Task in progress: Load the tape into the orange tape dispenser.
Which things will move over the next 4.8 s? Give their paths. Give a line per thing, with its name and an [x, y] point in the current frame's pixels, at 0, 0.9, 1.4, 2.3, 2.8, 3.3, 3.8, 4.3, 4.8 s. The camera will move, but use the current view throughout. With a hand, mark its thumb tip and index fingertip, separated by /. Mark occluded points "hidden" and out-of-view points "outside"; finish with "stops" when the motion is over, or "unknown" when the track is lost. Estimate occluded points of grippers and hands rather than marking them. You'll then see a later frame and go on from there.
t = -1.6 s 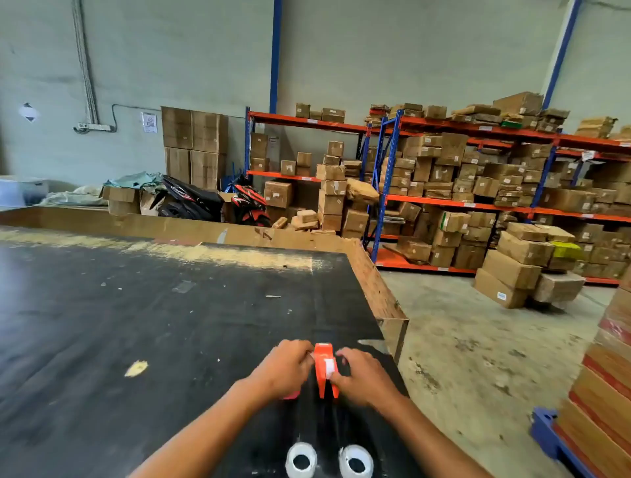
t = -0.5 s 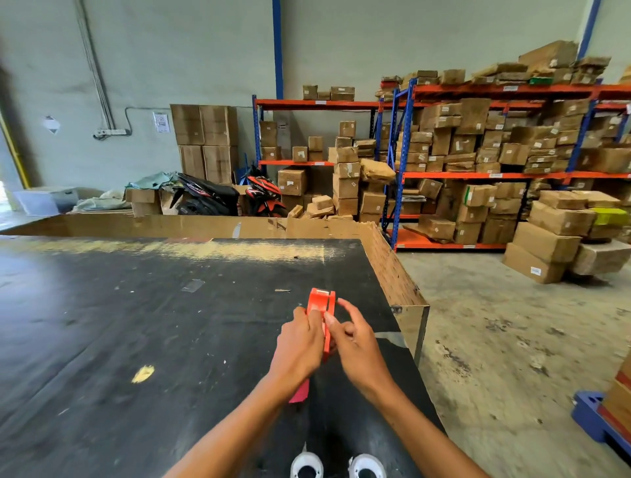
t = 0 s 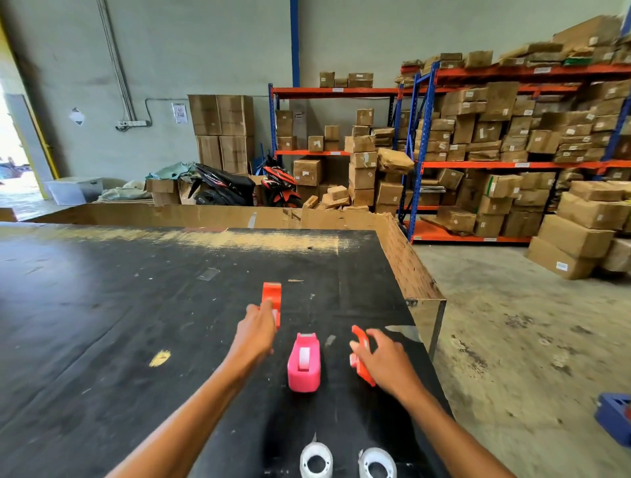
orange tape dispenser body: [271, 302] [339, 374] [305, 431] [285, 377] [272, 359] [320, 367] [329, 363] [328, 357] [324, 349]
orange dispenser side cover: [362, 356] [342, 363] [326, 368] [326, 368] [347, 356] [342, 361] [350, 368] [346, 366] [339, 360]
clear tape roll: [377, 465] [377, 465] [378, 464] [301, 387] [284, 366] [326, 375] [334, 372] [333, 367] [329, 358]
white empty tape core: [353, 361] [420, 423] [424, 445] outside stops
left hand: [265, 303]/[269, 324] [346, 363]/[348, 376] [312, 406]/[321, 421] [286, 368]/[304, 381] [273, 346]/[289, 357] [320, 352]/[337, 371] [327, 346]/[344, 365] [327, 341]/[343, 345] [325, 329]/[329, 317]
right hand: [353, 340]/[359, 335] [400, 436]/[419, 425] [357, 477]/[374, 442] [310, 363]/[307, 370] [339, 365]/[344, 348] [339, 355]/[333, 338] [343, 366]/[343, 341] [339, 361]/[331, 351] [337, 339]/[333, 325]

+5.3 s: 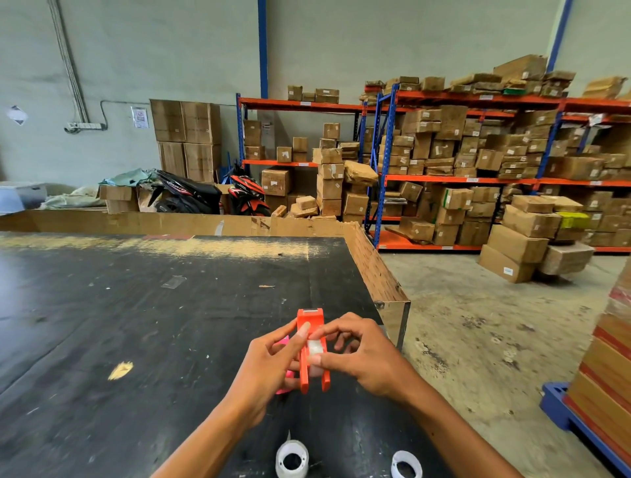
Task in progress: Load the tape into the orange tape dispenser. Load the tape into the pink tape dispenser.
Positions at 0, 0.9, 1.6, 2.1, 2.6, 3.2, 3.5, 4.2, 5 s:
orange tape dispenser body: [311, 346] [306, 370] [321, 366] [330, 346] [325, 352] stops
orange dispenser side cover: [324, 355] [321, 375] [334, 369] [340, 348] [336, 357] [330, 355] stops
pink tape dispenser: [285, 367] [285, 367] [285, 367] [285, 367] [285, 367] [274, 364] [270, 363] [276, 357] [276, 357]
clear tape roll: [315, 355] [310, 381] [324, 376] [332, 345] [330, 354] stops
white empty tape core: [278, 358] [278, 358] [278, 358] [278, 358] [278, 358] [277, 357] [277, 357] [272, 368] [332, 427]
small clear plastic spindle: hidden hidden hidden hidden hidden hidden hidden [264, 370] [293, 393]
left hand: [311, 328]/[315, 316] [313, 356]/[316, 326] [329, 363]/[327, 330] [332, 331]/[338, 346] [325, 347]/[337, 353] [288, 377]/[280, 365] [288, 379]/[273, 371] [271, 357]/[276, 377] [289, 386]/[297, 385]
right hand: [311, 360]/[310, 340] [308, 317]/[312, 319] [322, 314]/[321, 324] [342, 333]/[333, 345] [339, 348]/[328, 356] [281, 365]/[276, 357] [286, 362]/[281, 356] [256, 378]/[254, 372] [326, 438]/[326, 418]

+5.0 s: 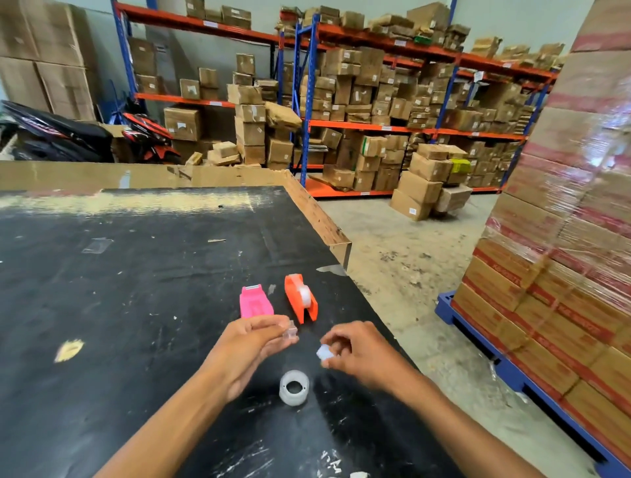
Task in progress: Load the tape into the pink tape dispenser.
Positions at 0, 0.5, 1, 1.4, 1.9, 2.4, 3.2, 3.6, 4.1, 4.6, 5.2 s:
clear tape roll: [294, 387] [291, 387] [270, 345] [282, 317] [251, 306] [262, 299] [258, 311] [257, 307] [257, 309] [256, 310] [258, 305]
white empty tape core: [325, 352] [327, 367] [329, 382] stops
small clear plastic spindle: [291, 331] [252, 346] [262, 350] [290, 315] hidden hidden hidden hidden hidden hidden hidden
left hand: [286, 326]/[293, 324] [245, 348]/[251, 338] [266, 353]/[261, 340] [286, 328]/[307, 311] [249, 307]/[275, 301] [255, 306]/[256, 288] [260, 316]/[256, 298] [263, 315]/[260, 301] [262, 316]/[256, 297] stops
right hand: [323, 361]/[319, 346] [275, 394]/[281, 361] [276, 348]/[267, 311] [283, 329]/[281, 308] [254, 313]/[242, 308] [257, 287]/[263, 301] [250, 295]/[261, 309] [247, 307]/[253, 288] [251, 293]/[255, 293] [248, 283]/[252, 285] [253, 276]/[260, 280]

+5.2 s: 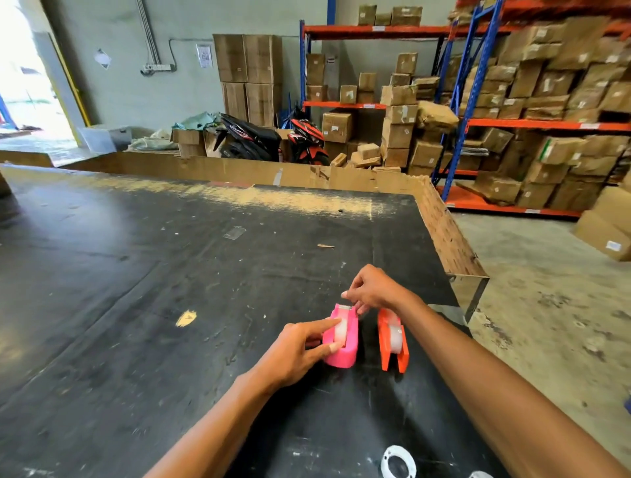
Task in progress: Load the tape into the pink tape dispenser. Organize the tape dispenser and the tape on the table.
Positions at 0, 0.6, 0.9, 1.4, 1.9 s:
white empty tape core: [480, 475] [480, 475] outside [327, 407] [288, 338]
white empty tape core: [398, 464] [398, 464] [398, 466] [277, 378] [249, 334]
left hand: [340, 343]/[340, 318] [346, 347]/[344, 318] outside/[419, 418] [272, 391]/[282, 376] [244, 340]/[256, 312]
right hand: [344, 296]/[351, 302] [418, 329]/[423, 337] outside/[468, 454] [311, 418]/[322, 393] [286, 338]/[292, 328]

